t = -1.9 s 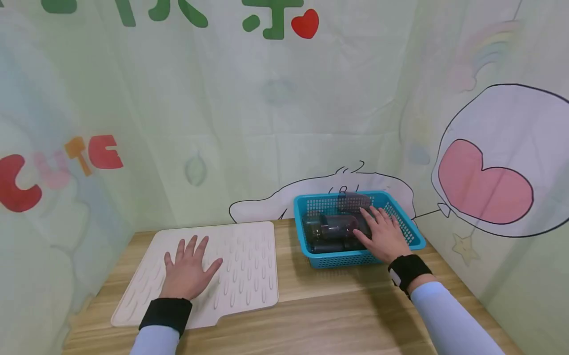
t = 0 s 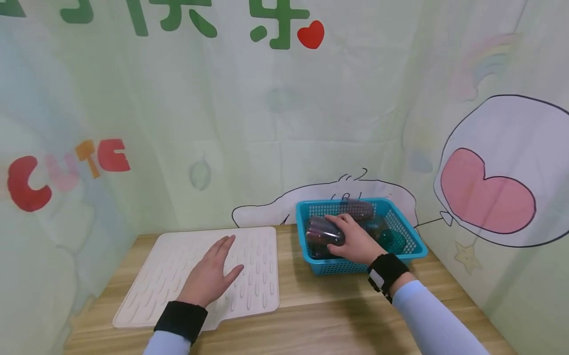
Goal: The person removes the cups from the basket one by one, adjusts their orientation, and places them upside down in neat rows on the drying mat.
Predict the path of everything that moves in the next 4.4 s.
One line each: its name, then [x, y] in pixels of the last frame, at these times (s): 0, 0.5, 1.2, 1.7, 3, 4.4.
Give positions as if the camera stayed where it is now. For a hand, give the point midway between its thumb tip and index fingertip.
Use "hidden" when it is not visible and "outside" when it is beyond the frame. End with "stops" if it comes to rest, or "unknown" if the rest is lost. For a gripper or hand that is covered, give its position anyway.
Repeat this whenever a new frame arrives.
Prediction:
translucent pink cup: [325, 232] [302, 249] [282, 269] [277, 268] [225, 247] [174, 229]
left hand: [229, 250] [254, 254] [267, 270] [266, 268] [214, 244] [163, 225]
right hand: [315, 230] [293, 247] [272, 265] [264, 263] [260, 309] [261, 309]

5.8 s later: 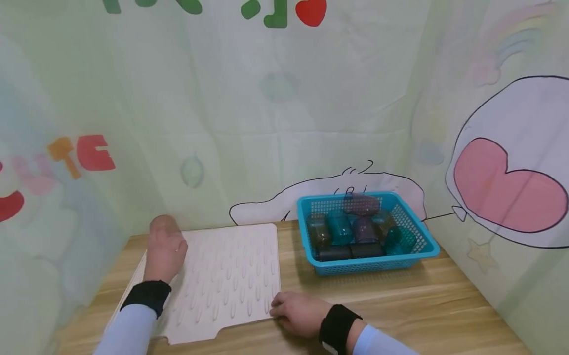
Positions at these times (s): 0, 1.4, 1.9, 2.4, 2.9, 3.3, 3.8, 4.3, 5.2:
translucent teal cup: [399, 241] [399, 241] [399, 241] [399, 241] [398, 238] [398, 236] [396, 231] [365, 228] [306, 248]
left hand: [174, 236] [242, 307] [242, 306] [242, 306] [242, 307] [242, 307] [242, 307] [241, 307] [251, 273]
right hand: [264, 315] [281, 284] [340, 231] [372, 232] [376, 236] [376, 233] [375, 220] [354, 214] [304, 232]

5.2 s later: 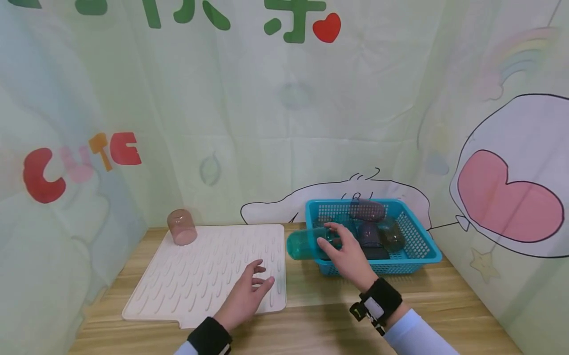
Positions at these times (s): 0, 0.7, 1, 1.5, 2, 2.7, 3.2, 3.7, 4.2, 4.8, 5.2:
translucent teal cup: [312, 244] [288, 260] [281, 264] [277, 266] [266, 261] [247, 253] [234, 240] [215, 226] stops
left hand: [259, 267] [259, 259] [259, 256] [256, 254] [243, 250] [229, 244] [219, 233] [201, 220] stops
right hand: [310, 230] [288, 247] [283, 252] [280, 258] [275, 263] [268, 297] [270, 313] stops

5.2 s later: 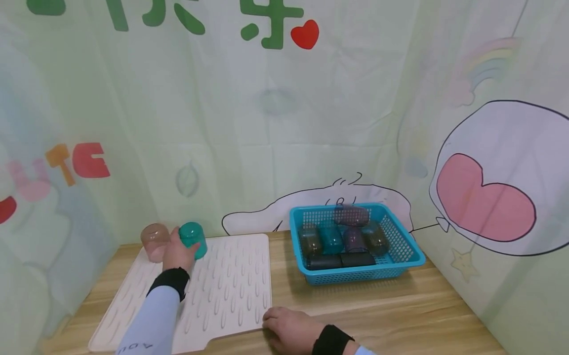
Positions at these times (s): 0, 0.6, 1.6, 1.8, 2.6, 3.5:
left hand: [178, 235] [175, 239] [220, 286] [225, 303] [226, 328] [226, 328]
right hand: [257, 332] [257, 333] [257, 332] [257, 332] [255, 328] [335, 250]

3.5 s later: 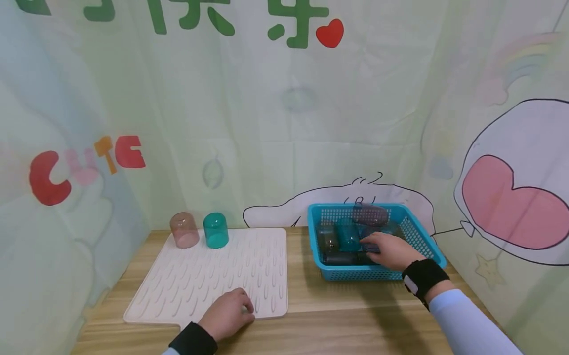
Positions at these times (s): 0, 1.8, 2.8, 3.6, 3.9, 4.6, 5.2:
translucent dark gray cup: [373, 257] [373, 256] [377, 252] [352, 246] [338, 249] [308, 269] [295, 277]
left hand: [244, 313] [244, 314] [244, 313] [243, 308] [246, 286] [268, 267] [289, 277]
right hand: [351, 248] [363, 255] [368, 249] [343, 243] [327, 244] [299, 259] [285, 263]

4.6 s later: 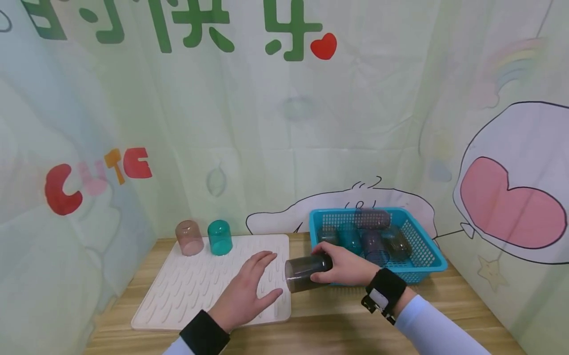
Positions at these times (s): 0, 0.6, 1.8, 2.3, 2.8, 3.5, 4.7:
translucent dark gray cup: [309, 272] [295, 280] [285, 285] [259, 277] [255, 255] [245, 237] [252, 238]
left hand: [269, 270] [290, 280] [278, 283] [252, 270] [245, 248] [233, 231] [240, 231]
right hand: [299, 262] [286, 267] [276, 273] [272, 296] [272, 322] [273, 326] [273, 327]

